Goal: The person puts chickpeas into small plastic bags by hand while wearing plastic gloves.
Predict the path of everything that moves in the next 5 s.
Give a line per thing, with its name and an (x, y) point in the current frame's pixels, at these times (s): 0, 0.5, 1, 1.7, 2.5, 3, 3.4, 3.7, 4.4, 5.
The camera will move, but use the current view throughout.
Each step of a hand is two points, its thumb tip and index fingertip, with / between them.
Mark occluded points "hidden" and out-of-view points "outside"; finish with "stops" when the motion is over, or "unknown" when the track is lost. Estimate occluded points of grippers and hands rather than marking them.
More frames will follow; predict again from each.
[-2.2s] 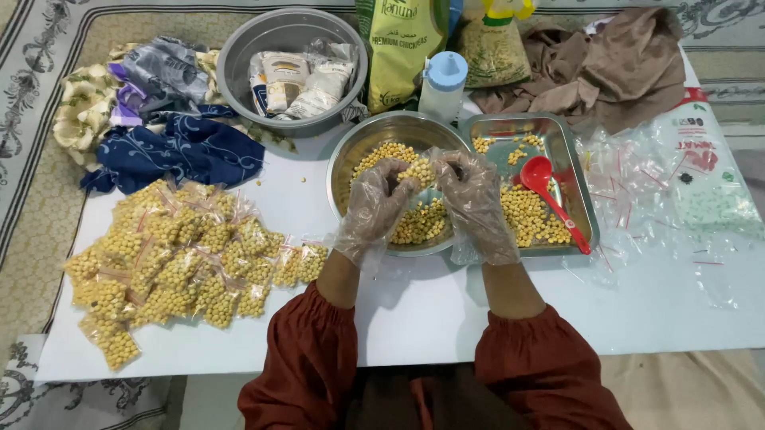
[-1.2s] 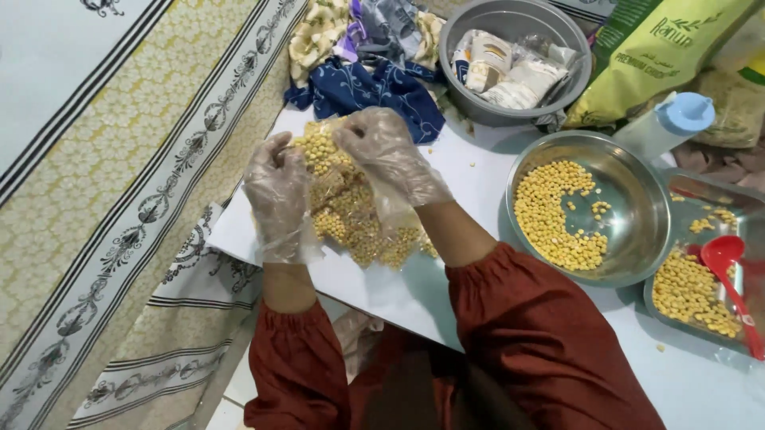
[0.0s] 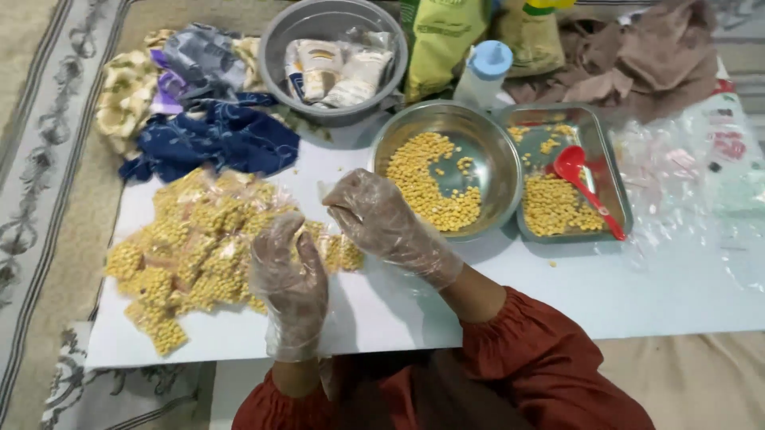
small clear zip bag with red seal line: (755, 277) (755, 277) (755, 277) (728, 263) (534, 122) (498, 116) (485, 132) (469, 161) (465, 140) (460, 151)
left hand: (305, 237)/(302, 219) (576, 241)/(584, 224) (693, 264)/(689, 258) (707, 255)/(706, 248) (489, 119)/(492, 105) (476, 109)/(484, 101) (483, 131)/(490, 138) (456, 156)/(463, 155) (430, 140)/(435, 145) (452, 144)/(454, 143)
right hand: (331, 208)/(326, 205) (602, 244)/(598, 238) (740, 270)/(742, 264) (714, 267)/(730, 248) (541, 123)/(539, 105) (491, 121)/(480, 103) (478, 146)/(472, 125) (471, 154)/(461, 135) (481, 135)/(476, 127) (456, 147)/(455, 136)

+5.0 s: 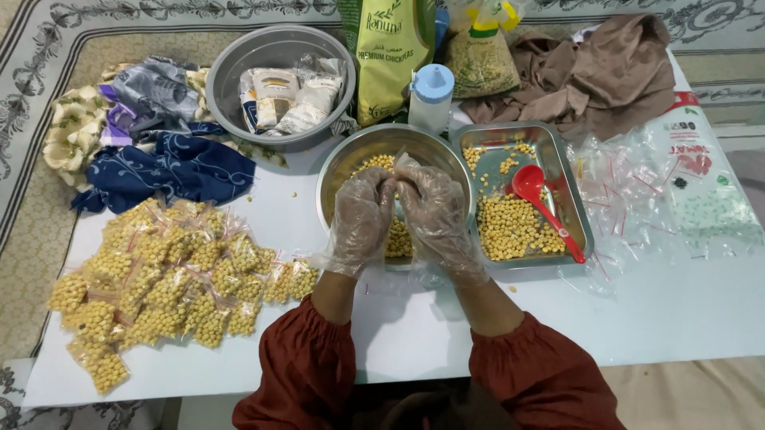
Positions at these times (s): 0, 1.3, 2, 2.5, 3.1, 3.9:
small clear zip bag with red seal line: (396, 190) (398, 191) (401, 182) (400, 176) (414, 163) (388, 190)
left hand: (394, 180)/(397, 178) (391, 178)/(393, 177) (396, 180)/(398, 174) (390, 178)/(395, 175) (399, 181)/(411, 176) (381, 175)/(381, 174)
right hand: (400, 182)/(398, 170) (407, 181)/(412, 148) (410, 179)/(405, 148) (416, 178)/(413, 147) (427, 166)/(457, 129) (401, 195)/(374, 183)

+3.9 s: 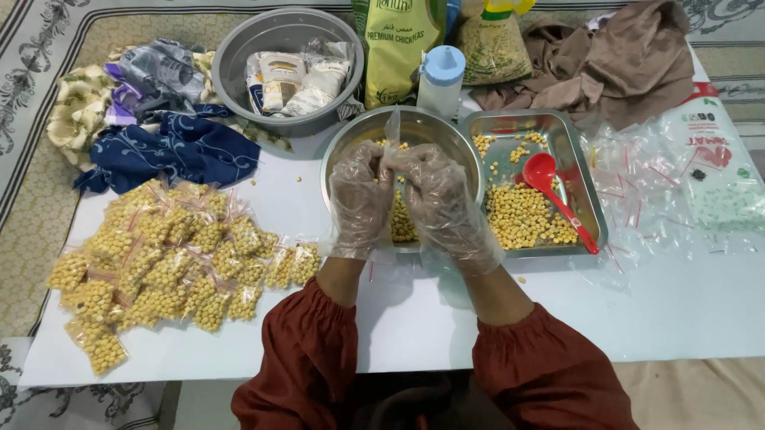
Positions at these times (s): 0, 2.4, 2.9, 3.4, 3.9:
left hand: (389, 156)/(389, 155) (352, 155)/(365, 144) (403, 176)/(395, 154) (399, 172)/(395, 155) (408, 176)/(402, 157)
right hand: (409, 175)/(381, 160) (426, 191)/(412, 184) (410, 177)/(400, 173) (448, 208)/(431, 178) (415, 172)/(411, 174)

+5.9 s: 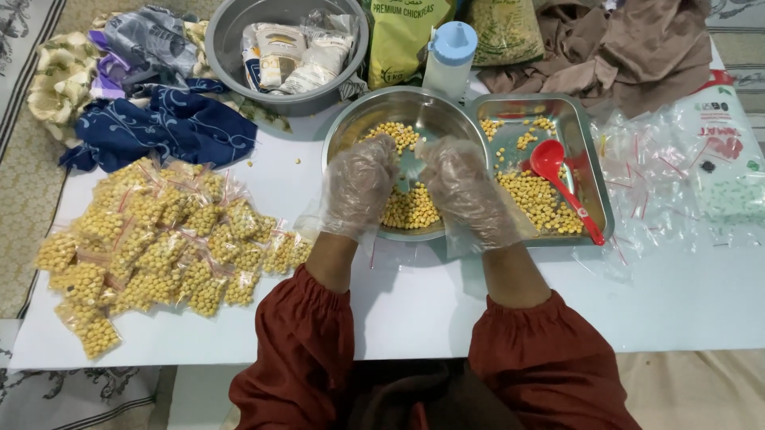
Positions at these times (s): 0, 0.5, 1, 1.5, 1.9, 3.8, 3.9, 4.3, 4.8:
left hand: (391, 141)/(394, 152) (409, 170)/(403, 159) (395, 149)/(390, 149) (412, 167)/(409, 152) (394, 166)/(385, 156) (367, 157)/(393, 152) (410, 172)/(411, 163) (415, 176)/(411, 163) (405, 176)/(401, 155)
right hand: (410, 150)/(406, 142) (414, 163)/(412, 163) (409, 200)/(405, 175) (418, 157)/(407, 143) (465, 159)/(457, 151) (413, 190)/(405, 173) (416, 178)/(409, 167) (419, 144)/(418, 136) (439, 154)/(437, 150)

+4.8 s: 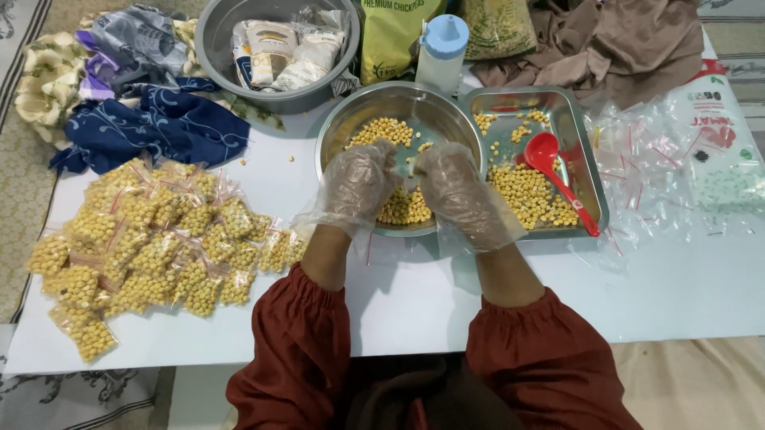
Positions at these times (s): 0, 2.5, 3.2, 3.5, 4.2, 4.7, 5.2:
small clear zip bag with red seal line: (394, 166) (383, 160) (378, 157) (396, 165) (385, 160) (394, 157) (388, 159)
left hand: (400, 174)/(395, 152) (383, 152)/(374, 156) (366, 146)/(371, 137) (400, 166)/(393, 150) (385, 147)/(385, 143) (389, 156)/(391, 146) (402, 164)/(389, 153)
right hand: (433, 150)/(431, 146) (438, 158)/(449, 154) (416, 181)/(408, 167) (420, 170)/(410, 172) (429, 166)/(428, 165) (418, 134)/(417, 128) (418, 168)/(412, 169)

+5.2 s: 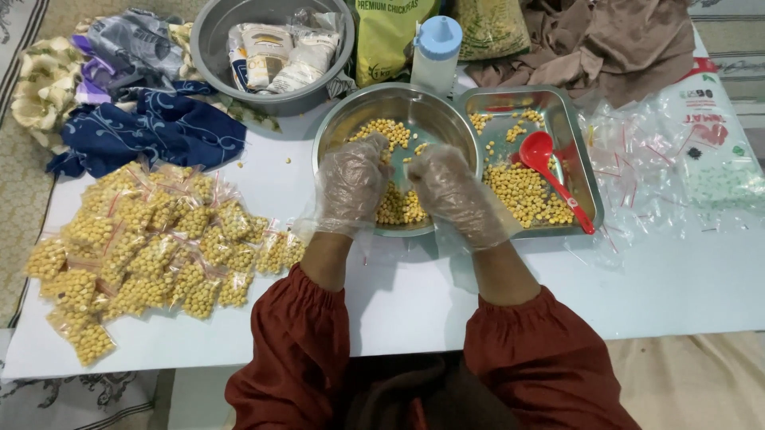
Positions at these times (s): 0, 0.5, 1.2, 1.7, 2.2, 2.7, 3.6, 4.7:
small clear zip bag with red seal line: (384, 161) (393, 164) (403, 176) (398, 176) (406, 156) (407, 168) stops
left hand: (398, 166)/(385, 155) (416, 171)/(406, 145) (406, 154)/(406, 151) (396, 149)/(401, 150) (417, 172)/(410, 149) (405, 148)/(409, 146) (400, 161)/(402, 157) (398, 154)/(403, 156)
right hand: (414, 170)/(408, 171) (398, 165)/(386, 143) (405, 152)/(409, 151) (399, 162)/(398, 155) (420, 143)/(415, 140) (421, 144)/(411, 141) (413, 146)/(404, 133) (410, 151)/(401, 133)

